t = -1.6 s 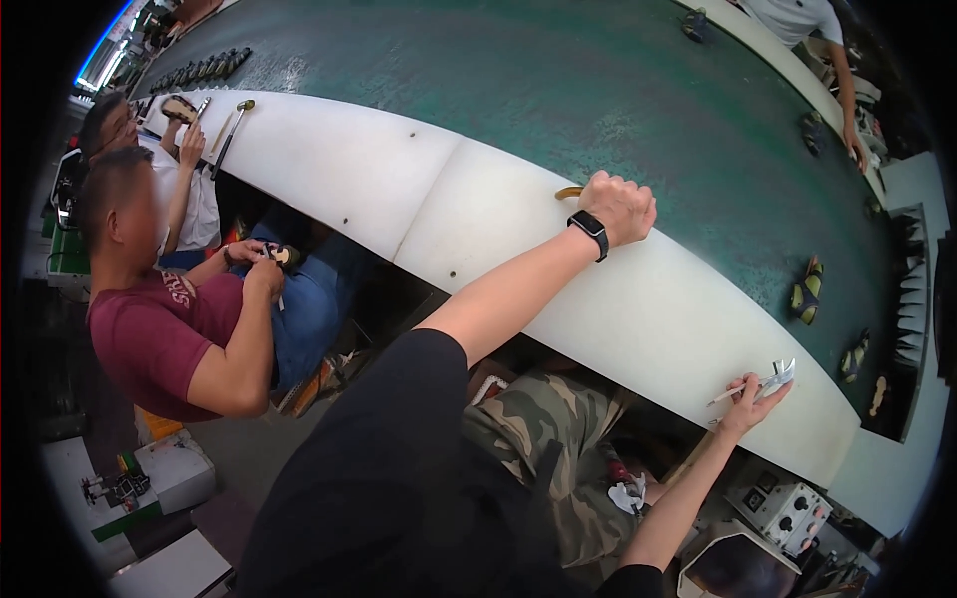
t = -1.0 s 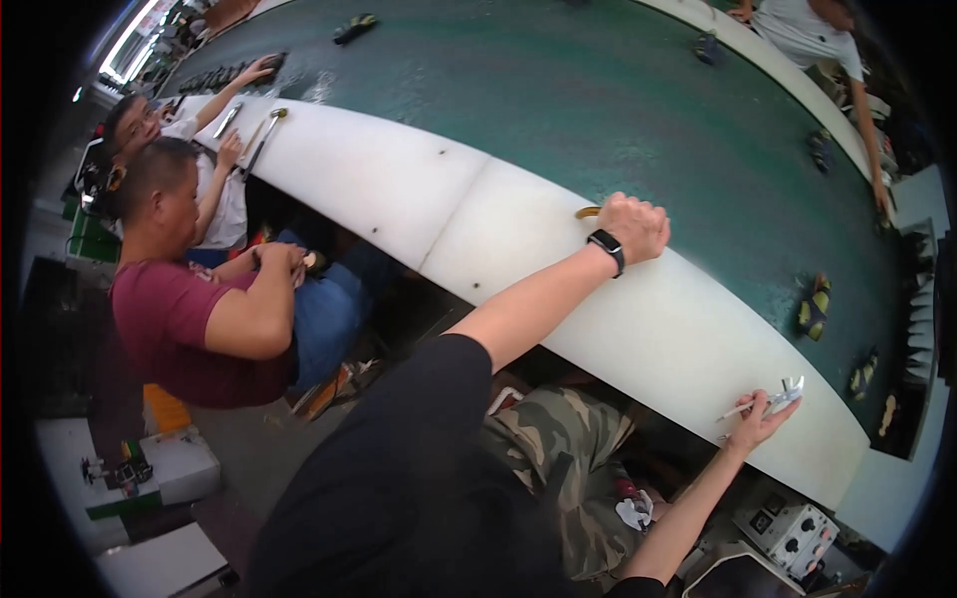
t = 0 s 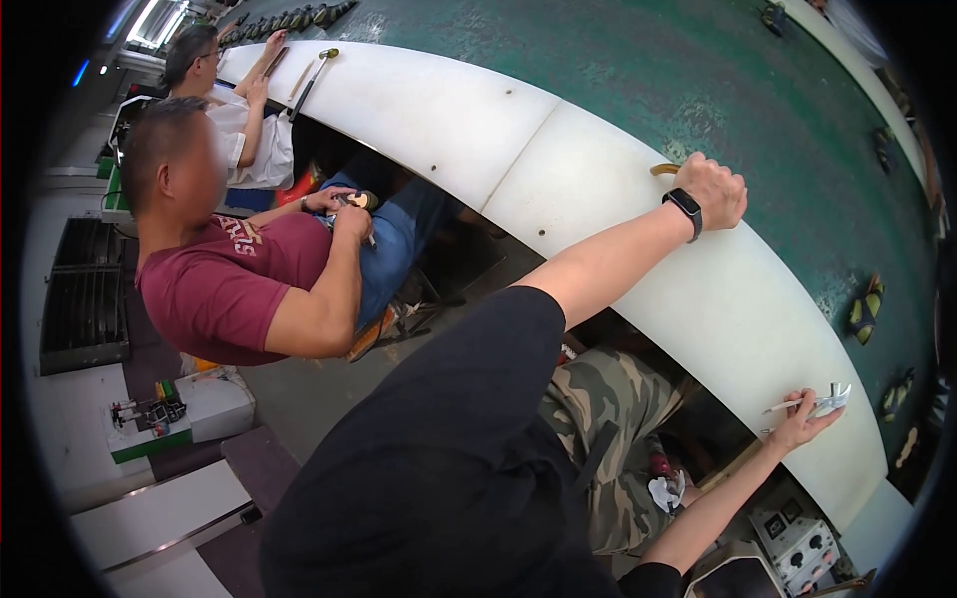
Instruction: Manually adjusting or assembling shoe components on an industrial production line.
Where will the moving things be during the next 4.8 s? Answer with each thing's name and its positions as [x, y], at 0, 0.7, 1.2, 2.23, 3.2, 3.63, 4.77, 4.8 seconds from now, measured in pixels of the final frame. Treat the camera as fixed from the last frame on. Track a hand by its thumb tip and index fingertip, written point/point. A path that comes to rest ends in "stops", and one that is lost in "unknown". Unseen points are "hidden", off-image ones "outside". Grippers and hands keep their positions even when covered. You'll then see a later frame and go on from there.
metal lasting pliers: [818, 402] [819, 399] [837, 409] [865, 342] [859, 313] [857, 341] [773, 405] [774, 405]
navy sandal on green last: [866, 309] [866, 309] [866, 309] [866, 309] [853, 277] [859, 293] [764, 355] [764, 355]
left hand: [737, 190]/[721, 195] [725, 201]/[715, 200] stops
right hand: [811, 390]/[840, 396] [812, 387]/[839, 389] [829, 400]/[843, 393] [851, 340]/[873, 342] [855, 279]/[854, 285] [868, 324]/[858, 312] [763, 396]/[775, 382] [763, 396]/[775, 382]

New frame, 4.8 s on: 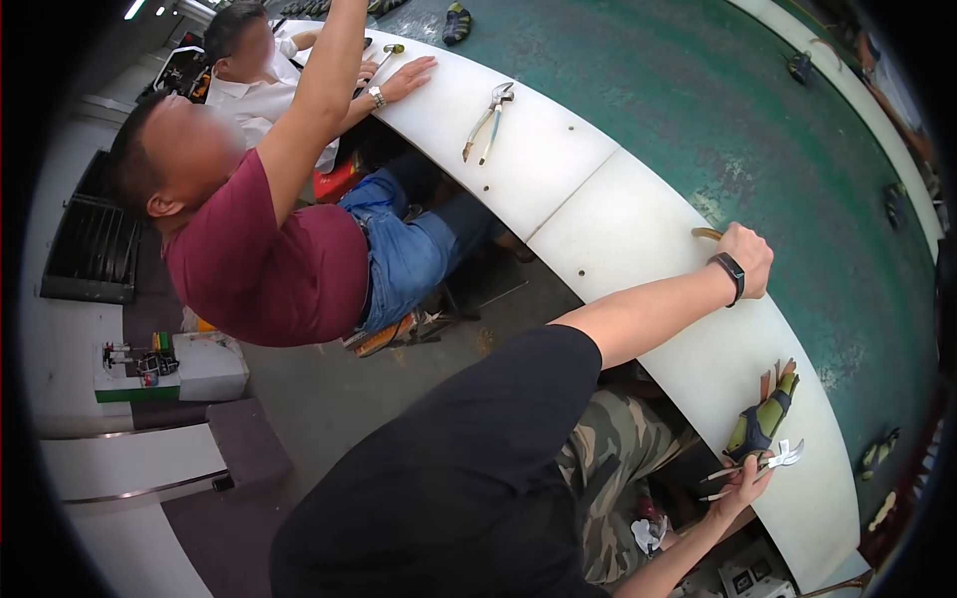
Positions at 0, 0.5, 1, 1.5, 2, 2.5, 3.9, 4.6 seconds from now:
metal lasting pliers: [763, 466] [751, 474] [657, 505] [612, 508] [671, 473] [684, 475] [670, 470] [605, 522]
navy sandal on green last: [761, 419] [754, 426] [712, 450] [678, 440] [660, 423] [675, 438] [661, 436] [664, 470]
left hand: [755, 270]/[747, 269] [757, 268]/[744, 267] [759, 274]/[745, 267] [693, 354]/[727, 374] [681, 351]/[709, 374] [704, 365]/[732, 393] [695, 389]/[703, 392] [699, 418]/[714, 429]
right hand: [754, 457]/[767, 445] [748, 485]/[754, 451] [707, 512]/[704, 480] [681, 500]/[662, 456] [642, 503]/[668, 448] [622, 473]/[673, 455] [611, 458]/[671, 459] [665, 514]/[631, 459]

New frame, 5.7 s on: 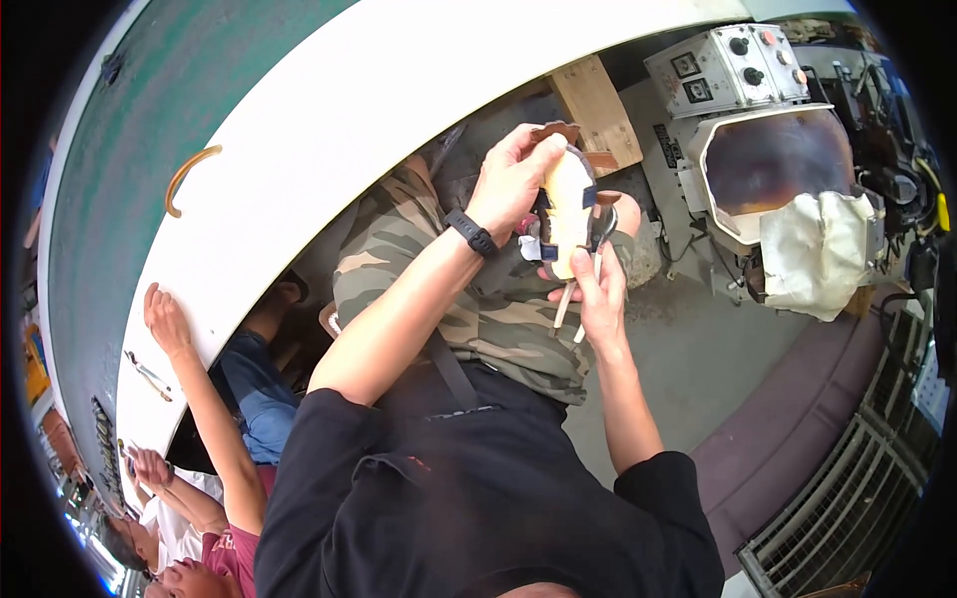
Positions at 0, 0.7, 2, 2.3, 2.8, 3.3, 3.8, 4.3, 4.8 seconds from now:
metal lasting pliers: [594, 254] [585, 266] [622, 202] [620, 204] [617, 209] [618, 206] [653, 204] [606, 177] [609, 194]
navy sandal on green last: [567, 206] [572, 212] [576, 218] stops
left hand: [560, 141]/[567, 135] [567, 140]/[583, 153] [574, 156]/[586, 156] [575, 157]/[586, 156] [575, 159]/[591, 157] [566, 162]/[590, 160] [563, 155]/[586, 155] [555, 157]/[581, 147] [566, 160]/[585, 151]
right hand: [581, 247]/[571, 233] [581, 248]/[566, 247] [620, 210]/[598, 204] [615, 217]/[596, 209] [609, 226]/[600, 217] [630, 235]/[639, 223] [646, 237]/[638, 173] [605, 204]/[620, 141] [616, 217]/[610, 158]

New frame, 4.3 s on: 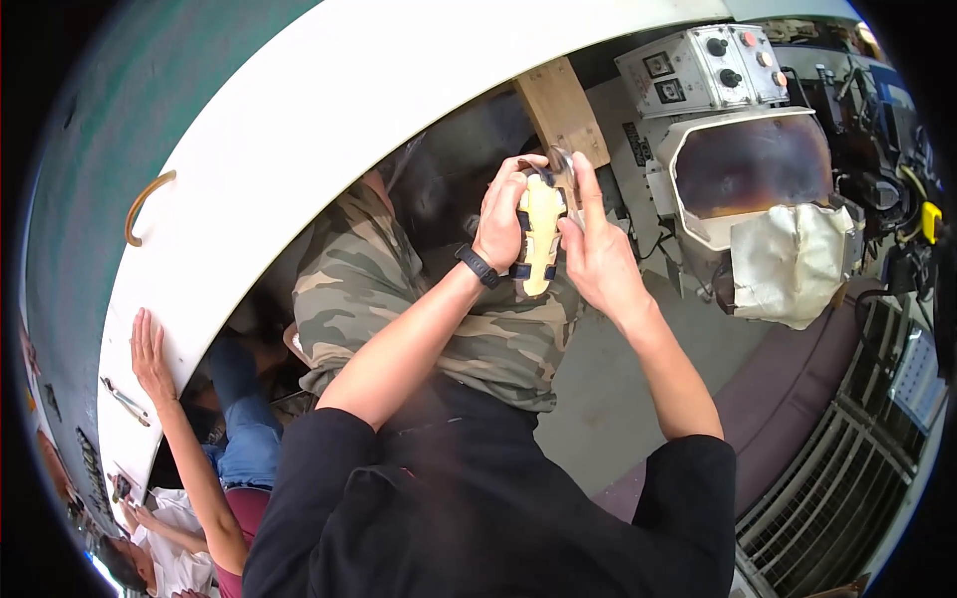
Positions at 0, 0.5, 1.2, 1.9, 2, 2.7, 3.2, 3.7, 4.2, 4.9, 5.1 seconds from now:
metal lasting pliers: [570, 194] [573, 214] [572, 213] [566, 219] [570, 219] [566, 214] [583, 168] [599, 165] [613, 231] [579, 234] [571, 233]
navy sandal on green last: [540, 229] [544, 234] [545, 237] [542, 241] [543, 239] [544, 237] [549, 236] [547, 233] [534, 227] [114, 153] [130, 186]
left hand: [517, 173]/[544, 160] [528, 177]/[548, 165] [519, 162]/[557, 164] [535, 162]/[564, 177] [536, 167]/[560, 178] [533, 165]/[552, 172] [536, 166]/[556, 173] [523, 163]/[551, 173] [560, 222]/[521, 163] [128, 115]/[84, 120] [131, 169]/[95, 166]
right hand: [568, 222]/[586, 156] [579, 237]/[575, 174] [572, 239]/[575, 177] [591, 263]/[574, 192] [591, 267]/[580, 196] [589, 253]/[572, 182] [592, 201]/[608, 135] [592, 203]/[617, 127] [605, 230]/[634, 191] [576, 230]/[600, 200] [568, 231]/[591, 200]

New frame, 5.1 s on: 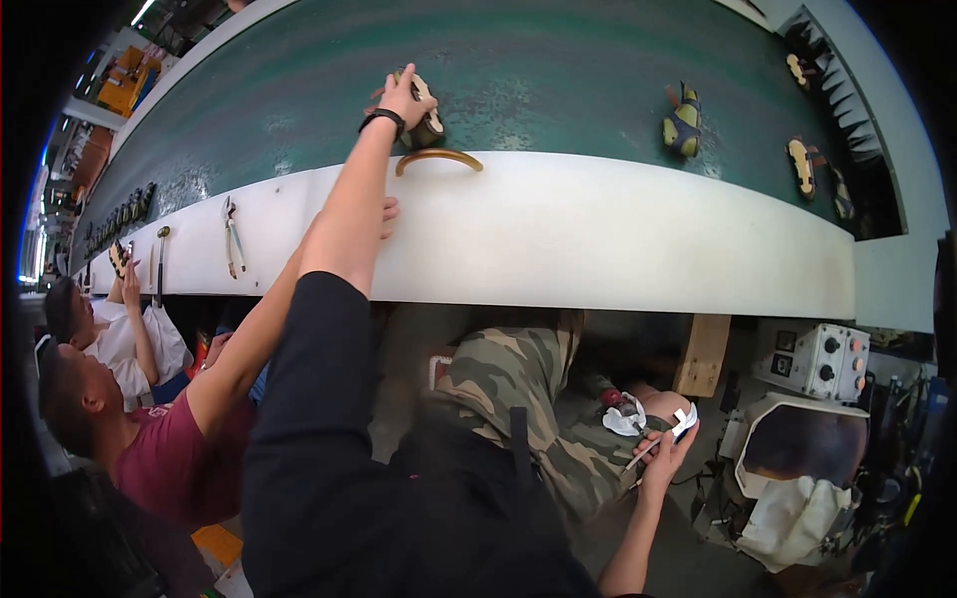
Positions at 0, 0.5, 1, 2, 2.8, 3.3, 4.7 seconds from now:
metal lasting pliers: [670, 434] [672, 439] [659, 418] [638, 400] [636, 390] [711, 398] [727, 381]
navy sandal on green last: [420, 112] [204, 246] stops
navy sandal on green last: [683, 121] [683, 121] [683, 121] [683, 121] [683, 121] [683, 121] [660, 367]
left hand: [434, 103]/[410, 62] [491, 143]/[477, 141] [482, 136]/[456, 144] [511, 143]/[478, 151] [496, 146]/[470, 153] [556, 148]/[544, 138] [605, 354]/[640, 350]
right hand: [672, 431]/[695, 420] [666, 434]/[690, 427] [658, 407]/[652, 408] [632, 381]/[630, 385] [626, 373]/[621, 380] [707, 390]/[705, 387] [701, 380]/[714, 369]

